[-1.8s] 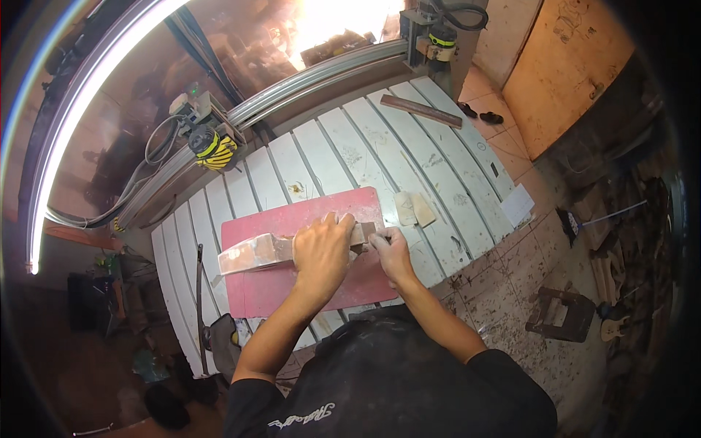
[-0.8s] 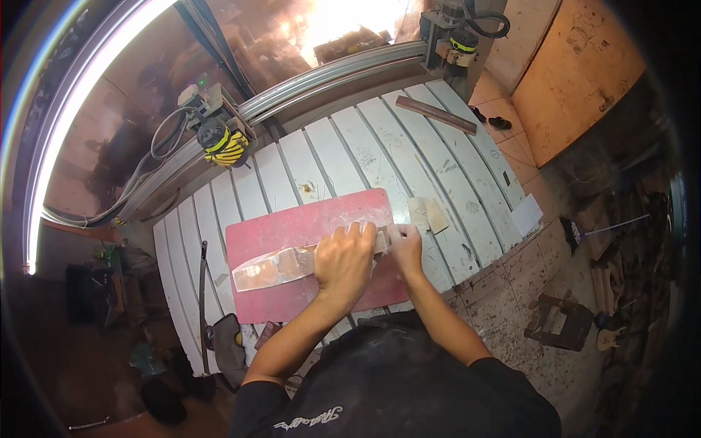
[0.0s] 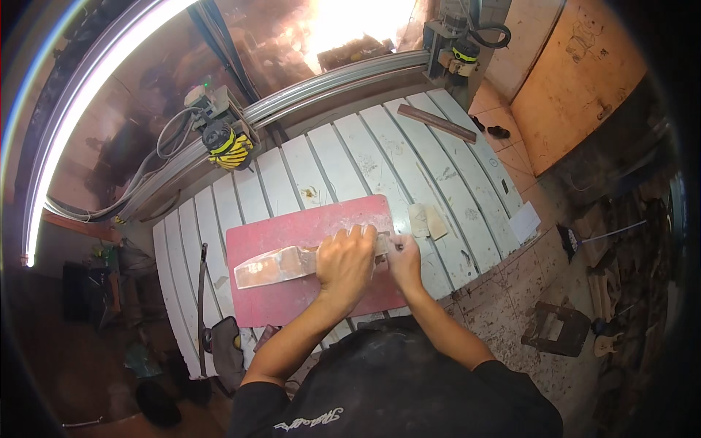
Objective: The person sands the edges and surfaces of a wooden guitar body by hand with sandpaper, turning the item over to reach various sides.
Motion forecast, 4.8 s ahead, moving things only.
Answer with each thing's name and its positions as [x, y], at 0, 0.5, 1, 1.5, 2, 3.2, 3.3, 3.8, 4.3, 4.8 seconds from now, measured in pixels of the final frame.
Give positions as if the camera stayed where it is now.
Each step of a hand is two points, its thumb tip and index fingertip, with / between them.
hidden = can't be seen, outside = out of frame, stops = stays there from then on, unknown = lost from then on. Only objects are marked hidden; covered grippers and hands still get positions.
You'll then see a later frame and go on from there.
left hand: [363, 248]/[363, 245] [365, 249]/[365, 247] [363, 250]/[362, 248] [358, 250]/[358, 247] [357, 251]/[358, 246] [356, 247]/[356, 247] [356, 245]/[356, 244] [355, 244]/[356, 243] [354, 242]/[354, 240] [352, 238]/[353, 236]

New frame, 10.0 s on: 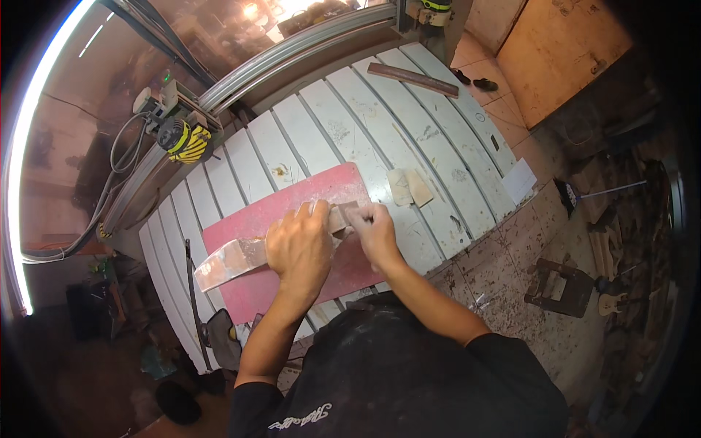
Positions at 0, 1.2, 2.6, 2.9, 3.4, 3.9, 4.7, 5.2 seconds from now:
wooden guitar body: [269, 249] [226, 255] [181, 271] [200, 258] [244, 252] [279, 248] [280, 244] [280, 240]
small folded sandpaper piece: [357, 214] hidden hidden hidden hidden [394, 241] [367, 213] [366, 206]
left hand: [318, 218]/[320, 218] [256, 253]/[202, 243] [224, 305]/[142, 247] [246, 323]/[186, 258] [198, 267]/[195, 239] [273, 237]/[273, 226] [306, 224]/[302, 216] [304, 218]/[300, 211]
right hand: [349, 208]/[356, 214] [283, 257]/[293, 180] [247, 328]/[218, 258] [254, 338]/[223, 259] [299, 332]/[290, 284] [384, 240]/[381, 241] [362, 211]/[368, 210] [362, 203]/[369, 204]

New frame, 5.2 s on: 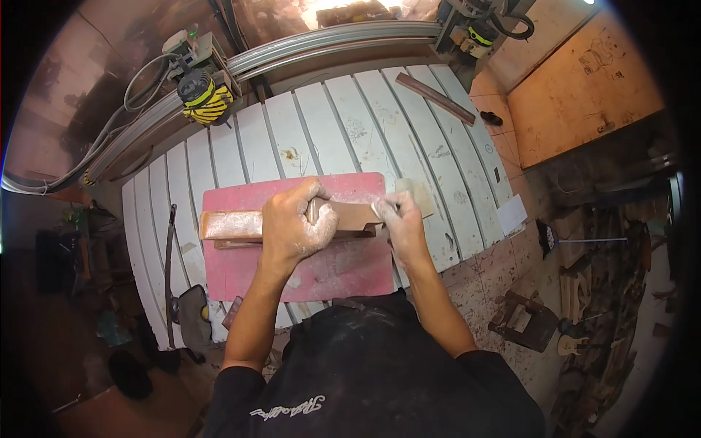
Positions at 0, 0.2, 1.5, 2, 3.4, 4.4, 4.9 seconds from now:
left hand: [323, 206]/[320, 199] [326, 208]/[321, 199] [324, 201]/[321, 194] [323, 202]/[320, 194] [349, 209]/[341, 202] [329, 199]/[337, 200] [331, 200]/[339, 200]

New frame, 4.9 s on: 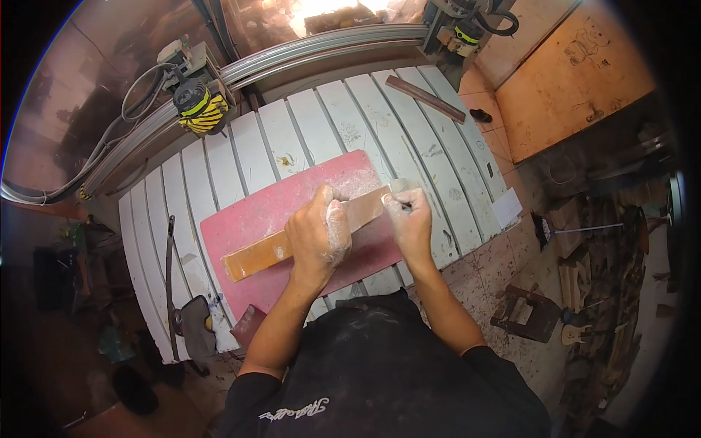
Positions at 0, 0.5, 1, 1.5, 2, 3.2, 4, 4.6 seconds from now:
wooden guitar body: [306, 235] [307, 234] [304, 237] [306, 238] [303, 234] [316, 236] stops
small folded sandpaper piece: [389, 200] [391, 189] [388, 190] [390, 190] [377, 246] [372, 216] [373, 213] [369, 230]
left hand: [333, 201]/[340, 202] [336, 202]/[339, 200] [337, 206]/[342, 204] [339, 208]/[342, 206] [335, 202]/[336, 201] [351, 201]/[351, 217] [355, 205]/[351, 220] [342, 194]/[345, 213]
right hand: [383, 202]/[392, 205] [381, 193]/[391, 195] [380, 192]/[391, 197] [382, 193]/[392, 196] [376, 233]/[377, 200] [387, 229]/[378, 215] [384, 230]/[376, 213] [372, 245]/[366, 220]

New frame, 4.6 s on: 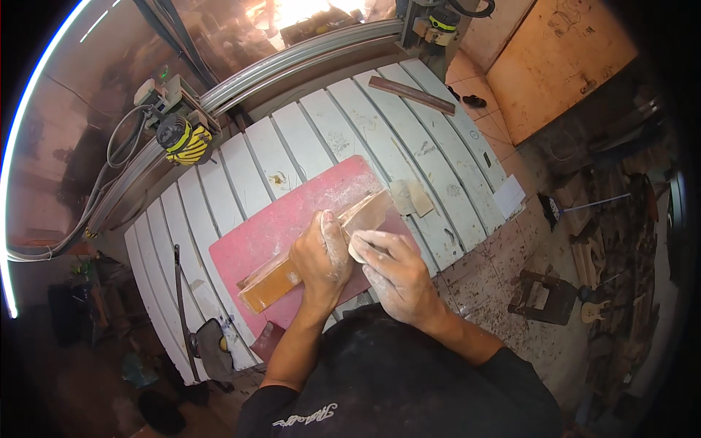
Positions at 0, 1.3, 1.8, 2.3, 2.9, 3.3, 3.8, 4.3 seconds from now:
wooden guitar body: [307, 254] [308, 247] [307, 248] [305, 240] [305, 214] stops
small folded sandpaper piece: [357, 247] [357, 213] [364, 219] [361, 202] [340, 177] [325, 181] [375, 153] [284, 178]
left hand: [327, 213]/[334, 230] [318, 203]/[329, 220] [318, 203]/[329, 220] [308, 193]/[319, 210] [283, 164]/[294, 185] [283, 165]/[295, 185] [276, 160]/[288, 184] [277, 160]/[288, 178]
right hand: [363, 262]/[352, 238] [365, 234]/[351, 217] [369, 242]/[362, 220] [364, 240]/[354, 204] [331, 221]/[337, 173] [331, 225]/[331, 175] [367, 193]/[372, 149] [312, 225]/[301, 175]

